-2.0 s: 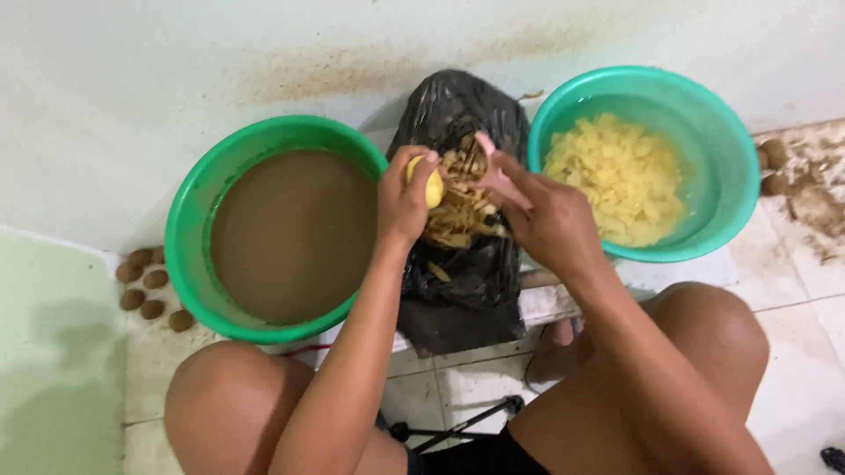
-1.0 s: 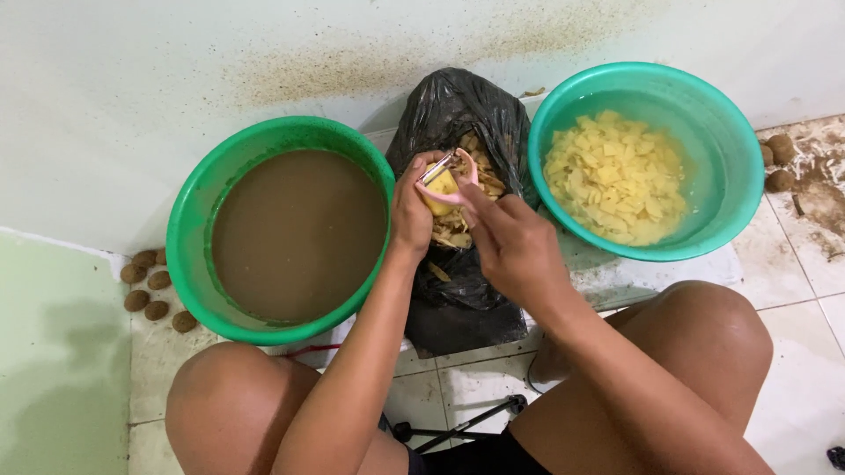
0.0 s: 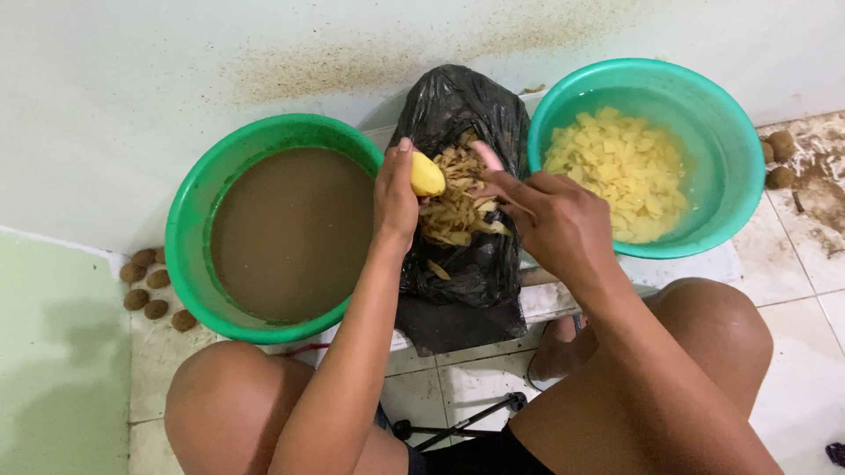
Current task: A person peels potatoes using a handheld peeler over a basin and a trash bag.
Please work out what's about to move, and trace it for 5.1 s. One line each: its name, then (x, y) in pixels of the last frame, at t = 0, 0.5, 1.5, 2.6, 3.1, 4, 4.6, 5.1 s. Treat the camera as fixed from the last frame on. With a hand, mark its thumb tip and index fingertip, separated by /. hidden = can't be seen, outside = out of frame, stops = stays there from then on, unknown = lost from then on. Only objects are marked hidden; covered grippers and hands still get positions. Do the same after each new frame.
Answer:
pink Y-shaped peeler: (496, 181) (471, 188) (474, 196) (512, 174) (498, 170) (463, 195) (461, 204) (472, 196)
left hand: (401, 143)/(423, 159) (396, 142)/(431, 156) (406, 156)/(430, 163) (436, 163)/(421, 165) (415, 163)/(432, 151) (414, 150)/(438, 166) (397, 162)/(410, 186) (412, 146)/(432, 167)
right hand: (509, 208)/(489, 178) (484, 209)/(466, 185) (488, 215)/(467, 188) (519, 201)/(510, 158) (508, 195)/(500, 151) (476, 215)/(457, 188) (475, 218)/(452, 193) (485, 211)/(466, 183)

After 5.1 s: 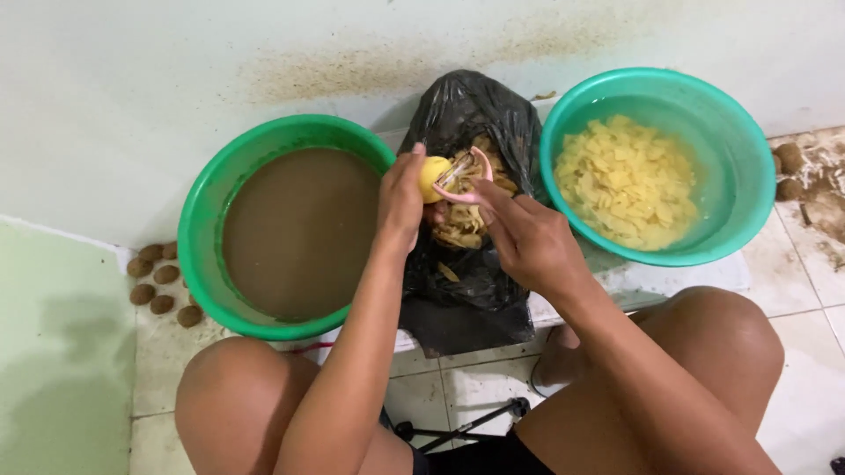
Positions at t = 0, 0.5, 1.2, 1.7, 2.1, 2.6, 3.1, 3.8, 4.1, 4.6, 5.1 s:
peeled yellow potato: (434, 178) (430, 188) (423, 179) (438, 189) (413, 179) (418, 173) (422, 180) (424, 185) (384, 169) (419, 169) (447, 175)
pink Y-shaped peeler: (478, 197) (473, 198) (472, 201) (473, 197) (492, 189) (497, 192) (477, 206) (468, 208) (477, 219) (497, 192) (481, 192)
left hand: (419, 146)/(438, 168) (413, 154)/(430, 166) (396, 143)/(430, 158) (408, 153)/(449, 176) (377, 145)/(432, 166) (446, 170)/(427, 167) (376, 151)/(425, 159) (403, 160)/(430, 163) (352, 153)/(389, 150) (443, 181)/(427, 161) (470, 194)/(455, 154)
right hand: (490, 212)/(472, 184) (483, 214)/(466, 185) (485, 219)/(465, 187) (478, 220)/(465, 189) (508, 212)/(487, 176) (503, 217)/(497, 170) (494, 226)/(474, 195) (482, 223)/(465, 194) (488, 233)/(466, 202) (503, 217)/(491, 174) (496, 212)/(482, 185)

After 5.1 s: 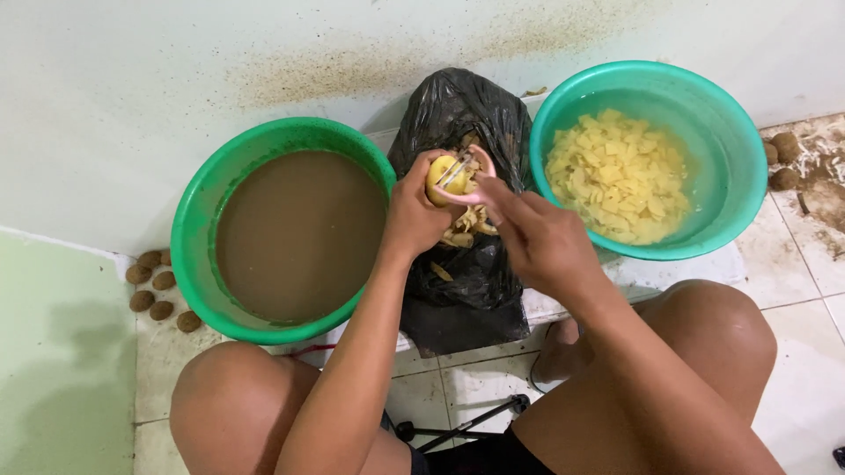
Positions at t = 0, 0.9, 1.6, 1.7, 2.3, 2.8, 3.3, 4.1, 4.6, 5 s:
peeled yellow potato: (446, 178) (446, 187) (445, 183) (446, 184) (425, 177) (443, 174) (444, 177) (433, 169) (428, 169) (440, 183)
pink Y-shaped peeler: (481, 195) (471, 200) (473, 204) (474, 206) (493, 198) (514, 179) (493, 183) (518, 180) (521, 287) (440, 309)
left hand: (469, 197)/(454, 157) (468, 202)/(455, 171) (466, 199)/(457, 173) (463, 199)/(454, 175) (465, 189)/(431, 161) (469, 192)/(445, 144) (466, 203)/(455, 157) (455, 186)/(426, 141) (447, 178)/(434, 143) (461, 203)/(434, 158)
right hand: (495, 215)/(481, 188) (487, 225)/(465, 186) (494, 231)/(473, 191) (498, 230)/(474, 191) (503, 220)/(489, 184) (525, 202)/(525, 151) (507, 200)/(499, 164) (517, 204)/(515, 153) (533, 295)/(504, 268) (455, 321)/(453, 306)

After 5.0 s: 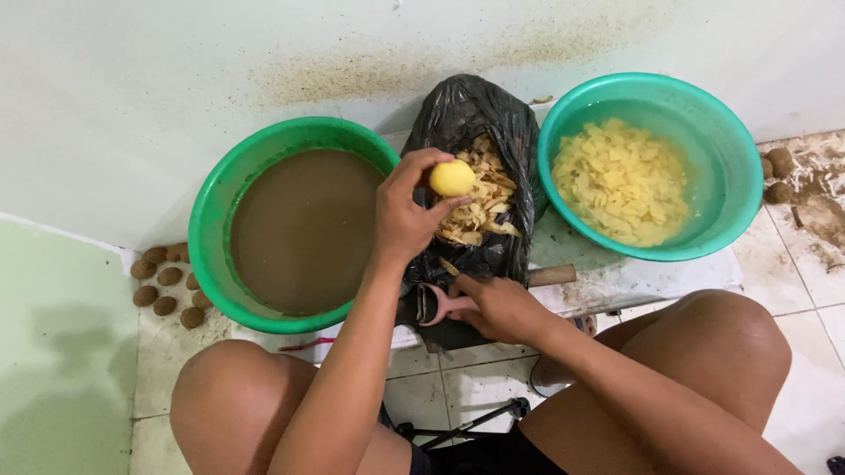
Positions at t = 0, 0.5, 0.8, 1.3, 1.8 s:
peeled yellow potato: (452, 178) (450, 187) (470, 206) (576, 142) (648, 117)
left hand: (471, 198)/(447, 154) (464, 207)/(440, 167) (476, 227)/(461, 188) (481, 243)/(467, 191) (447, 274)/(443, 244)
right hand: (459, 315)/(457, 301) (445, 298)/(461, 288) (486, 226)/(493, 188) (577, 168)/(585, 121) (636, 134)/(659, 102)

